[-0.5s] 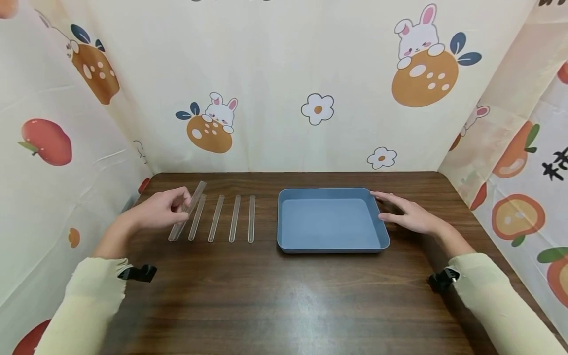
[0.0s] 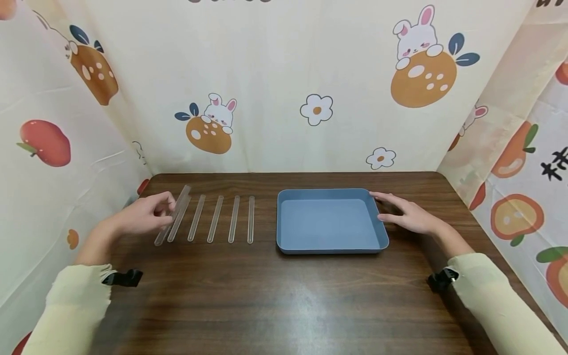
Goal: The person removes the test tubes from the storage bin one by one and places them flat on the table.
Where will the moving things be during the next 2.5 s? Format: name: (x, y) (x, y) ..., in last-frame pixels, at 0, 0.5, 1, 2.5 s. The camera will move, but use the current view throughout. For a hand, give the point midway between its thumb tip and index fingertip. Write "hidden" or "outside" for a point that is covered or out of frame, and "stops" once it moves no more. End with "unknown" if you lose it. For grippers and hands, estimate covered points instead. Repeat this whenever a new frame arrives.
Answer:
clear test tube: (173, 215) (162, 211) (156, 209) (162, 219)
left hand: (171, 218) (160, 212) (152, 210) (160, 220)

